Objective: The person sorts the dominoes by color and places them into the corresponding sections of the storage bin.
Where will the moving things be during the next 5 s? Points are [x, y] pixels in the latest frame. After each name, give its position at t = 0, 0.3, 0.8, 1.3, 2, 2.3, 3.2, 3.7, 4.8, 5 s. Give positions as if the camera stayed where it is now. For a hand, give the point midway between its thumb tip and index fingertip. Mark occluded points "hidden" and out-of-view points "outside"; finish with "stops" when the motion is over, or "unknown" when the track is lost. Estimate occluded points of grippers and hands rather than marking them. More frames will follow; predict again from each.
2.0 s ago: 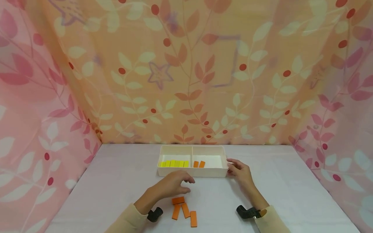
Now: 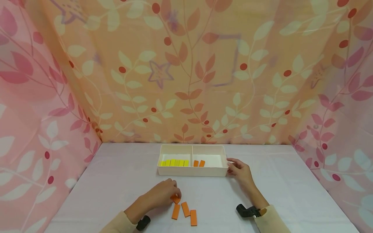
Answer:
orange domino: [175, 199] [175, 198] [175, 196] [175, 196] [175, 197] [175, 196] [176, 192] [179, 189] [182, 180] [182, 176]
left hand: [176, 202] [176, 201] [175, 200] [178, 200] [175, 201] [174, 201] [176, 197] [180, 192] [184, 181] [184, 179]

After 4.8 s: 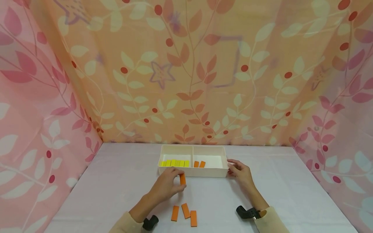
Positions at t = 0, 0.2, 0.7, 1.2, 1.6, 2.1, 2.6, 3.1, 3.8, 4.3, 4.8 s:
orange domino: [182, 180] [183, 176] [182, 170] [182, 165] [183, 162] [187, 160] [192, 160] [197, 159] [201, 159] [204, 158] [208, 158]
left hand: [185, 181] [185, 179] [184, 171] [183, 166] [185, 164] [188, 162] [193, 161] [198, 162] [203, 161] [205, 160] [210, 161]

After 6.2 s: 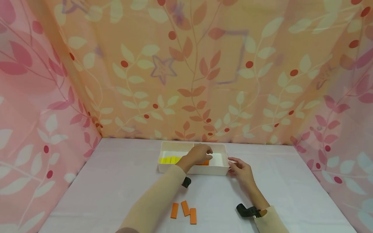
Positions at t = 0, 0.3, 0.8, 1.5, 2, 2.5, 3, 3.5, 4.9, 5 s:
left hand: [211, 157] [210, 155] [206, 159] [190, 175] [182, 193] [180, 208] [176, 215] [172, 212] [172, 210] [173, 209]

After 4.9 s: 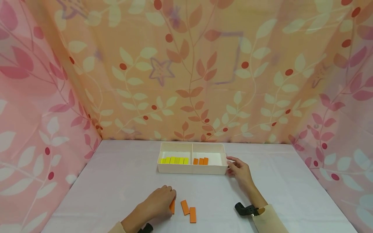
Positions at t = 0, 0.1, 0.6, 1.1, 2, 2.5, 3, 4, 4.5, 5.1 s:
orange domino: [173, 206] [173, 205] [176, 199] [179, 191] [181, 183] [181, 179] [185, 173] [191, 159] [196, 156] [201, 156]
left hand: [172, 209] [172, 208] [177, 203] [179, 195] [182, 185] [181, 182] [186, 175] [192, 160] [197, 158] [202, 157]

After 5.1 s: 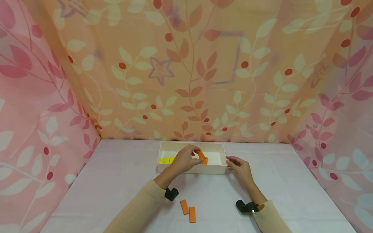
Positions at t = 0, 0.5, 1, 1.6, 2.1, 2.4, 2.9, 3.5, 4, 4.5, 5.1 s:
orange domino: [201, 155] [204, 154] [208, 155] [210, 158] [211, 161] stops
left hand: [202, 157] [205, 156] [209, 157] [211, 161] [212, 162] [214, 159] [210, 160] [201, 177] [193, 188] [188, 199] [184, 206]

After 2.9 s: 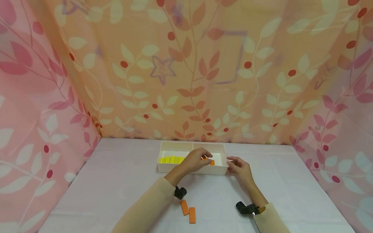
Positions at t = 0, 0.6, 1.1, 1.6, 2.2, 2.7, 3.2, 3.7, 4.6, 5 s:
left hand: [211, 161] [202, 178] [193, 189] [189, 200] [184, 207] [182, 212] stops

